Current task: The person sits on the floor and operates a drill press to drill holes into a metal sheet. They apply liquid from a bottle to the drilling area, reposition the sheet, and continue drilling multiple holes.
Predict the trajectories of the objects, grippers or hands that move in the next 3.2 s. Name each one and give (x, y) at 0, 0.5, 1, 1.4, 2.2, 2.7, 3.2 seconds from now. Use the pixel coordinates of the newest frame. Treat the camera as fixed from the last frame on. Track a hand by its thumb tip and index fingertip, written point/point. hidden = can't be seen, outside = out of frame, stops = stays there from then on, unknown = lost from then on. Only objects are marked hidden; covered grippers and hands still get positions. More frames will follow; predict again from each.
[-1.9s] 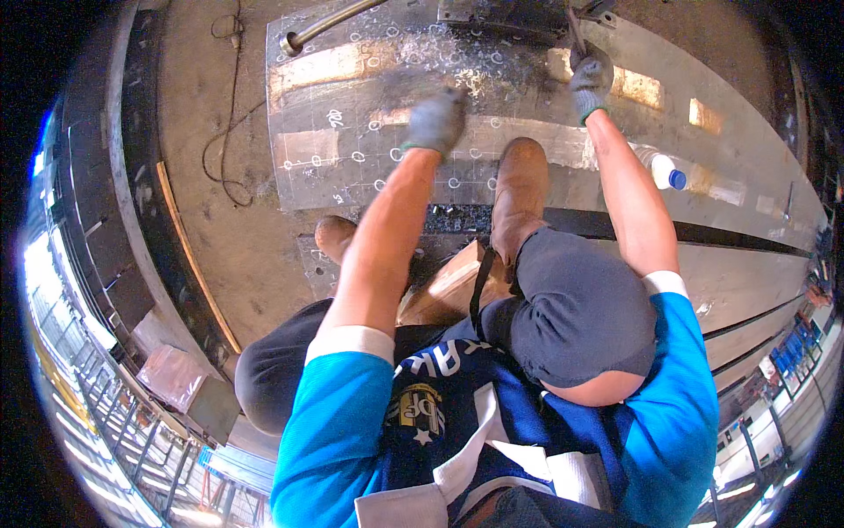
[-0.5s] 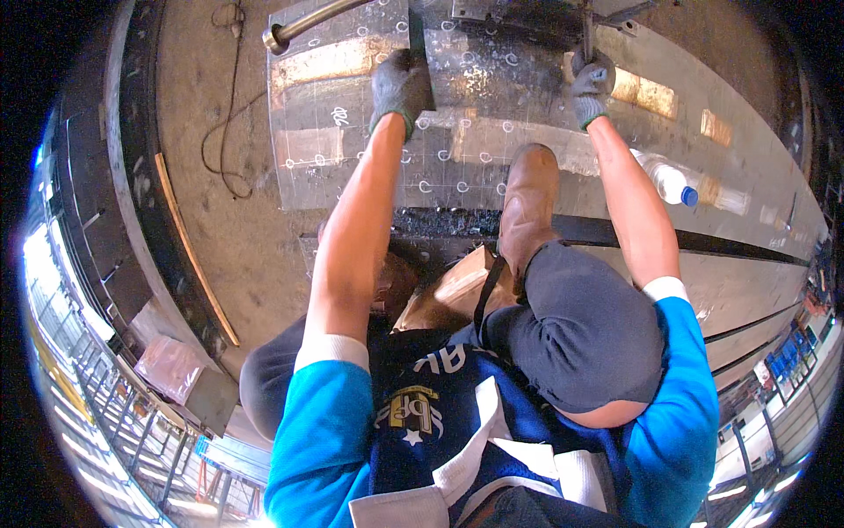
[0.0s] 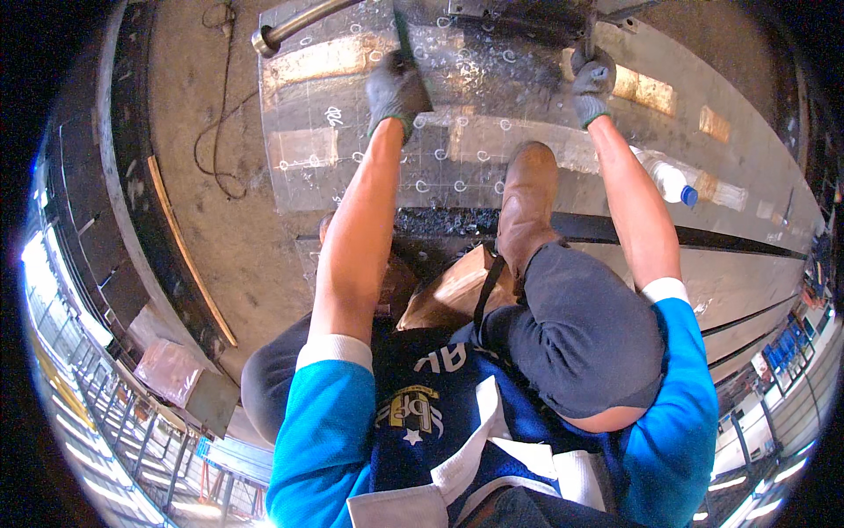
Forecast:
flat green metal strip: (410, 58) (396, 54) (402, 59) (411, 63) (446, 90) (356, 60) (335, 54)
drill press spoked feed handle: (589, 20) (588, 30) (593, 26) outside outside outside outside
left hand: (409, 61)/(406, 58) (407, 55)/(406, 52) (382, 83)/(376, 77) (385, 102)/(390, 86) (405, 124)/(411, 107) (355, 74)/(355, 70) (341, 78)/(341, 74)
right hand: (566, 54)/(573, 48) (566, 45)/(578, 35) (568, 57)/(582, 47) (583, 64)/(596, 53) (585, 60)/(587, 53) (609, 64)/(605, 69) (653, 69)/(649, 84)

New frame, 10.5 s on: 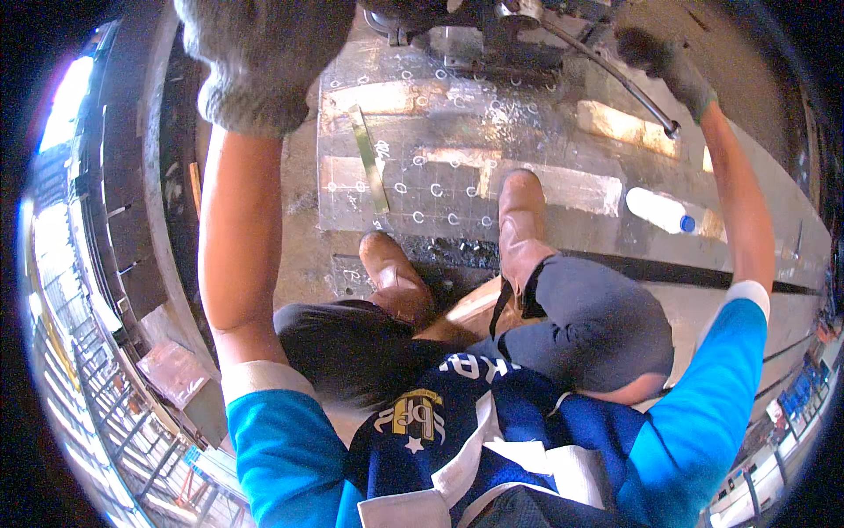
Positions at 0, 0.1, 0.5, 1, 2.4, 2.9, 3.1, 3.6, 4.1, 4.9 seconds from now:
white plastic bottle with blue cap: (658, 210) (658, 210) (658, 210) (658, 210) (408, 159) (427, 154) (430, 154) (435, 147) (447, 150) (445, 155)
drill press spoked feed handle: hidden hidden outside (539, 19) (420, 71) (496, 30) (497, 23) (494, 19) (494, 15) (493, 9)
right hand: (642, 47)/(626, 45) (629, 8)/(612, 5) outside (711, 185)/(702, 163) (154, 33)/(193, 17) (257, 28)/(252, 37) (258, 26)/(254, 33) (276, 28)/(268, 29) (263, 24)/(270, 29) (264, 25)/(269, 30)

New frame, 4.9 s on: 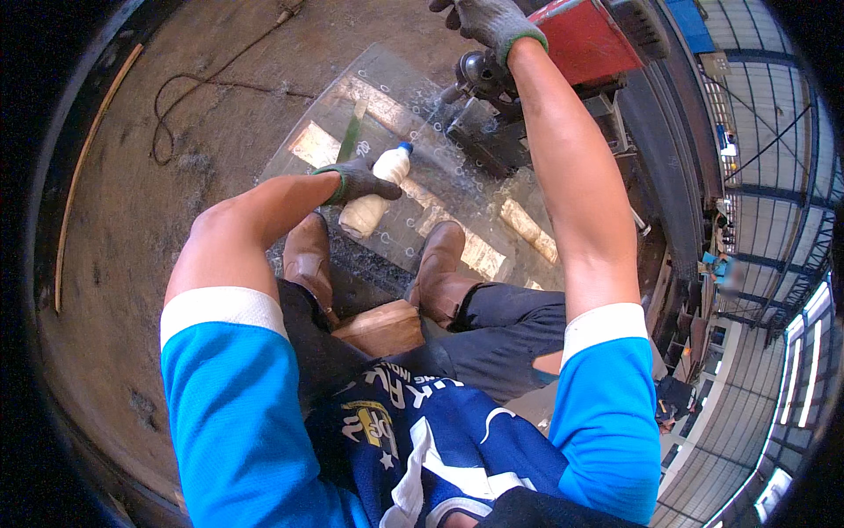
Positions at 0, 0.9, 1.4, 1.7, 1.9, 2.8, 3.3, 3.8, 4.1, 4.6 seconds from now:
left hand: (396, 195)/(389, 169) (393, 197)/(384, 174) (403, 192)/(396, 164) (401, 193)/(393, 166) (402, 193)/(394, 162) (395, 199)/(379, 179) (405, 194)/(395, 164) (398, 204)/(379, 186) (402, 199)/(389, 178) (405, 198)/(395, 178)
right hand: (453, 5)/(439, 7) (453, 13)/(435, 6) (447, 15)/(430, 7) (440, 13)/(423, 5) (438, 14)/(423, 7) (432, 15)/(422, 8) (431, 18)/(418, 10) (429, 18)/(417, 11) (425, 16)/(414, 8) (436, 15)/(419, 12)

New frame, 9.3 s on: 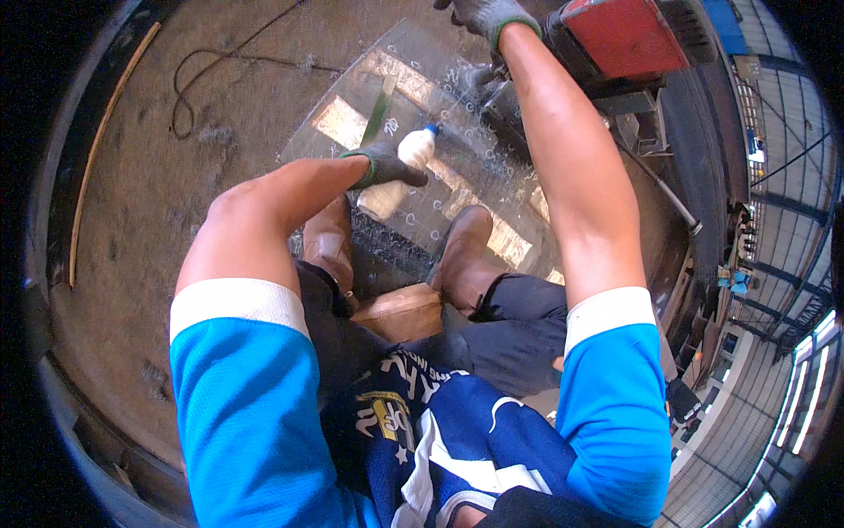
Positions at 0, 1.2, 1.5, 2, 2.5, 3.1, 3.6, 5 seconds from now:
right hand: (458, 1)/(443, 2) (462, 13)/(442, 3) (461, 15)/(441, 5) (457, 13)/(438, 7) (453, 14)/(438, 8) (450, 13)/(436, 11) (450, 16)/(435, 13) (451, 20)/(432, 16)

